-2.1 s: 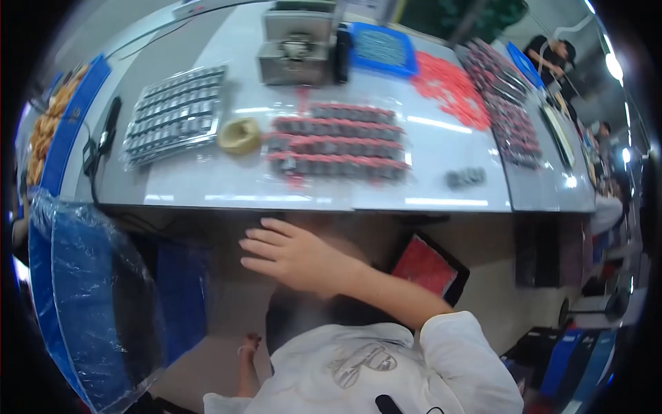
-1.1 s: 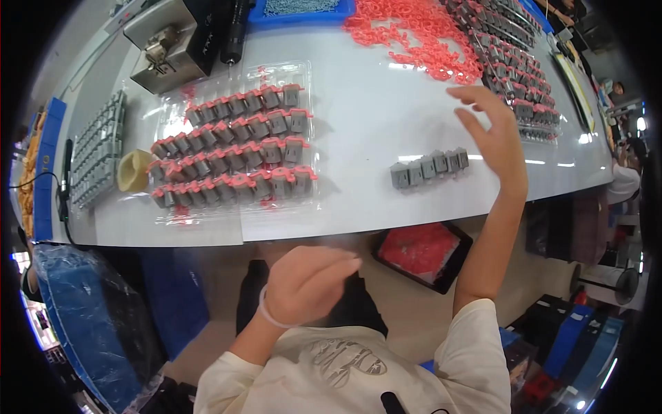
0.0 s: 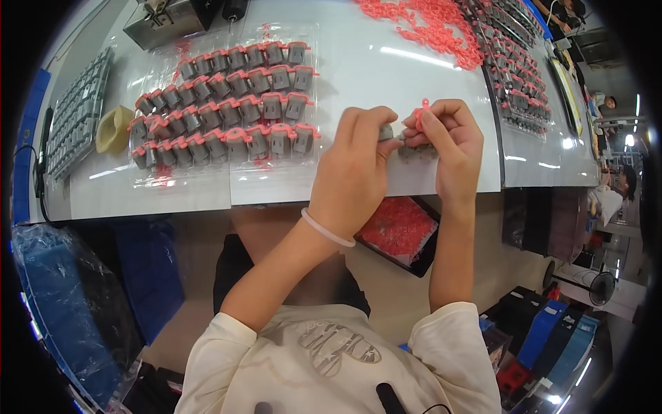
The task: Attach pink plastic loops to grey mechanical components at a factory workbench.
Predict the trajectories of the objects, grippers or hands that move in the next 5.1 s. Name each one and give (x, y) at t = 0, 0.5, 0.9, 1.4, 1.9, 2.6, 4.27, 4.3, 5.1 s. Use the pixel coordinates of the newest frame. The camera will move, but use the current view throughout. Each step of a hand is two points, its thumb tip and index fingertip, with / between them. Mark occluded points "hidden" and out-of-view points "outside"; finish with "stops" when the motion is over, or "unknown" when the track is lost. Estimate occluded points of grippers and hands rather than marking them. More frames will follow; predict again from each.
grey mechanical component: (385, 134) (306, 239) (305, 256) (332, 292) (319, 292) (326, 308) (152, 57) (159, 52) (175, 75)
pink plastic loop: (421, 114) (433, 59) (426, 107) (294, 326) (289, 325) (299, 329) (147, 55) (155, 49) (174, 66)
left hand: (390, 149)/(392, 126) (299, 271)/(298, 243) (277, 302)/(275, 272) (289, 336)/(281, 314) (278, 347)/(280, 312) (301, 349)/(289, 318) (151, 60)/(153, 45) (158, 59)/(159, 45) (174, 62)/(177, 49)
right hand: (427, 115)/(423, 115) (430, 57)/(435, 58) (433, 102)/(429, 102) (297, 333)/(301, 322) (291, 334)/(288, 325) (298, 347)/(298, 326) (291, 284)/(286, 278) (293, 282)/(287, 275) (386, 223)/(380, 212)

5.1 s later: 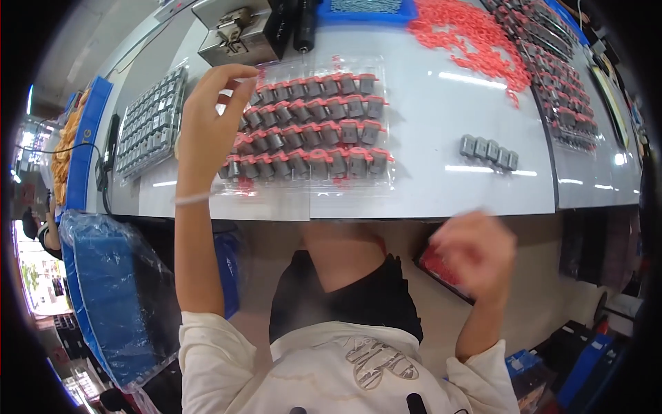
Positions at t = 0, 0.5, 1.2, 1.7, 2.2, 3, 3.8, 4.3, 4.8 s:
grey mechanical component: (468, 146) (447, 178) (408, 232) (319, 289) (331, 325) (325, 338) (344, 359) (347, 340) (338, 324)
pink plastic loop: (513, 98) (513, 98) (513, 98) (480, 151) (333, 322) (325, 344) (351, 362) (353, 340) (344, 328)
left hand: (254, 87)/(255, 76) (455, 209)/(460, 160) (412, 244)/(416, 218) (316, 289)/(327, 270) (333, 331)/(338, 302) (329, 353)/(322, 322) (348, 374)/(326, 344) (350, 360)/(325, 324) (334, 340)/(334, 302)
right hand: (447, 244)/(443, 233) (465, 177)/(463, 152) (511, 133)/(515, 115) (483, 158)/(480, 151) (347, 319)/(342, 308) (335, 363)/(331, 336) (355, 382)/(358, 361) (352, 366)/(354, 335) (351, 367)/(347, 317)

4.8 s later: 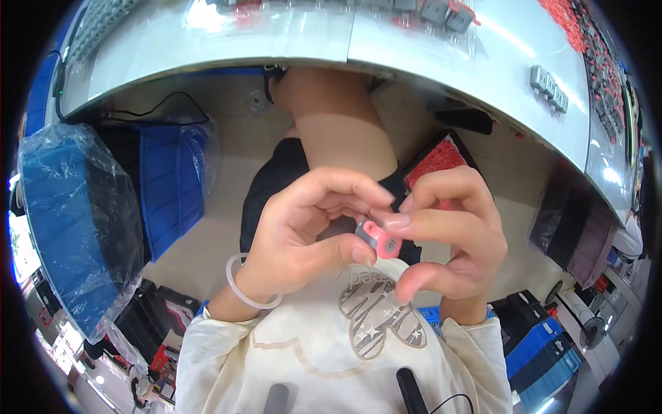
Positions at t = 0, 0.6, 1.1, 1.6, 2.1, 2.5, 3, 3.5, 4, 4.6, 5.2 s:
grey mechanical component: (369, 234) hidden outside stops
pink plastic loop: (384, 240) hidden outside outside stops
right hand: (393, 306)/(395, 222) (408, 194)/(412, 169) (406, 185)/(409, 144) outside outside outside (623, 295)/(624, 265) (563, 13)/(557, 7) outside outside outside

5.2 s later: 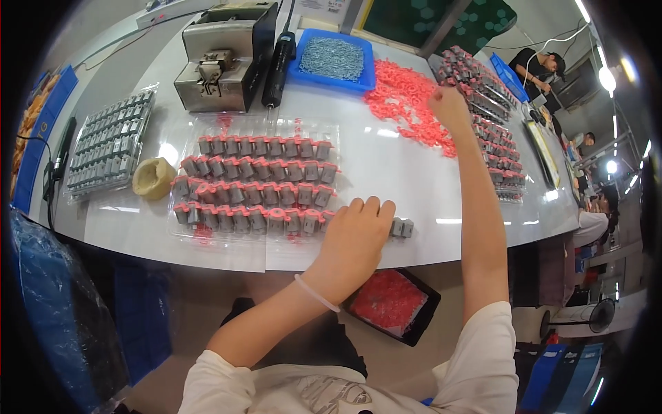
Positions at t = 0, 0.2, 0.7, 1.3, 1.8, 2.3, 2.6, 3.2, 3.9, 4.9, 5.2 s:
grey mechanical component: hidden hidden hidden hidden (390, 215) (328, 294) (308, 334) (299, 349) (290, 363) hidden hidden
pink plastic loop: hidden hidden (428, 127) (445, 139) (392, 172) (364, 227) (322, 304) (304, 331) (301, 340) (294, 333) (290, 335)
left hand: (373, 228)/(384, 218) (374, 227)/(383, 218) (373, 232)/(380, 218) (381, 232)/(386, 216) (377, 217)/(385, 201) (337, 306)/(333, 273) (314, 341)/(316, 322) (298, 358)/(303, 346) (292, 363)/(299, 352) (284, 356)/(293, 345) (283, 357)/(292, 344)
right hand: (431, 98)/(434, 98) (438, 104)/(438, 105) (424, 125)/(425, 127) (446, 128)/(443, 135) (405, 172)/(402, 173) (384, 224)/(380, 222) (327, 304)/(329, 297) (308, 331)/(307, 327) (308, 337)/(308, 335) (296, 336)/(300, 333) (293, 339)/(297, 336)

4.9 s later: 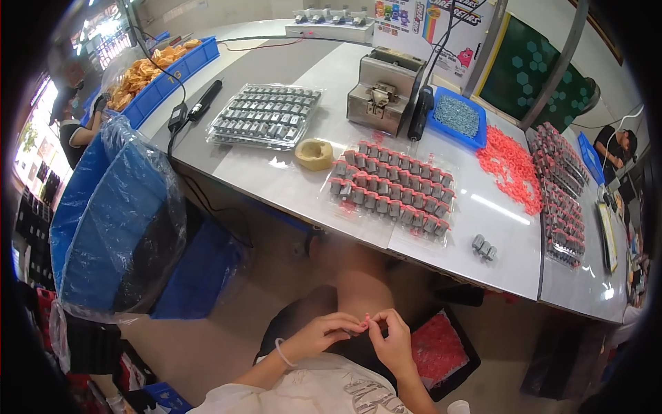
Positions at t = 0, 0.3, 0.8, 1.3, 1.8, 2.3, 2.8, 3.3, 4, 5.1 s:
grey mechanical component: hidden hidden hidden hidden hidden hidden hidden (348, 333) (337, 322) (363, 331)
pink plastic loop: (365, 322) (360, 322) (363, 331) (352, 338) (361, 344) (361, 341) (365, 346) (517, 264) (500, 207) (500, 207)
pink plastic loop: hidden hidden hidden hidden hidden hidden hidden hidden (524, 251) (363, 333)
left hand: (346, 339)/(361, 330) (345, 339)/(360, 329) (345, 346)/(361, 339) (336, 354)/(350, 350) (339, 358)/(355, 353) (343, 355)/(358, 349) (349, 359)/(355, 355) (349, 341)/(356, 327) (338, 331)/(344, 316) (365, 344)/(368, 323)
right hand: (369, 322)/(373, 321) (365, 324)/(369, 322) (367, 330)/(372, 328) (358, 340)/(362, 337) (365, 343)/(368, 339) (367, 338)/(369, 332) (369, 345)/(367, 330) (521, 266)/(519, 258) (533, 252)/(534, 244) (363, 342)/(375, 328)

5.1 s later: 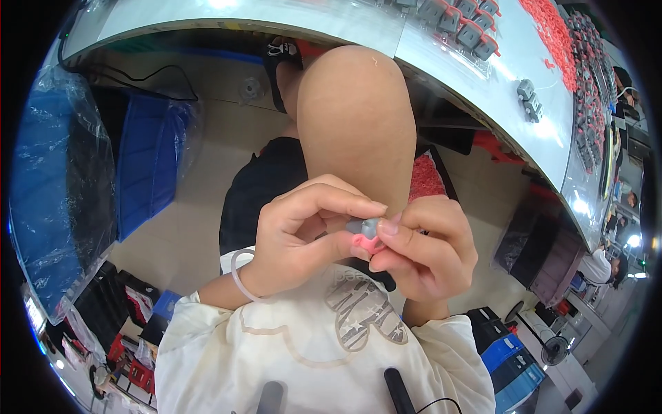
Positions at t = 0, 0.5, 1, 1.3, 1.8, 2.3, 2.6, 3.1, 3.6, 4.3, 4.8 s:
grey mechanical component: (363, 228) (364, 242) (373, 272) (377, 258) (360, 246) outside outside outside outside stops
grey mechanical component: (535, 111) (535, 111) (535, 111) (535, 111) (535, 111) (535, 111) (535, 111) (535, 111) (535, 111) (534, 115) (550, 124)
pink plastic loop: (367, 243) (377, 245) (386, 280) (389, 264) (369, 256) outside outside stops
left hand: (369, 255)/(369, 206) (365, 259)/(364, 211) (378, 289)/(372, 246) (384, 275)/(356, 246) (366, 272)/(369, 185) (362, 248)/(375, 219) (349, 224)/(361, 197) (338, 216)/(350, 195) (309, 193)/(317, 176) (401, 183)/(408, 172) (472, 148)/(467, 136)
right hand: (365, 252)/(385, 222) (371, 274)/(395, 234) (371, 298)/(384, 276) (373, 283)/(389, 262) (369, 266)/(379, 223) outside outside outside (549, 104)/(555, 82) (524, 119)/(534, 111) (531, 124)/(559, 118)

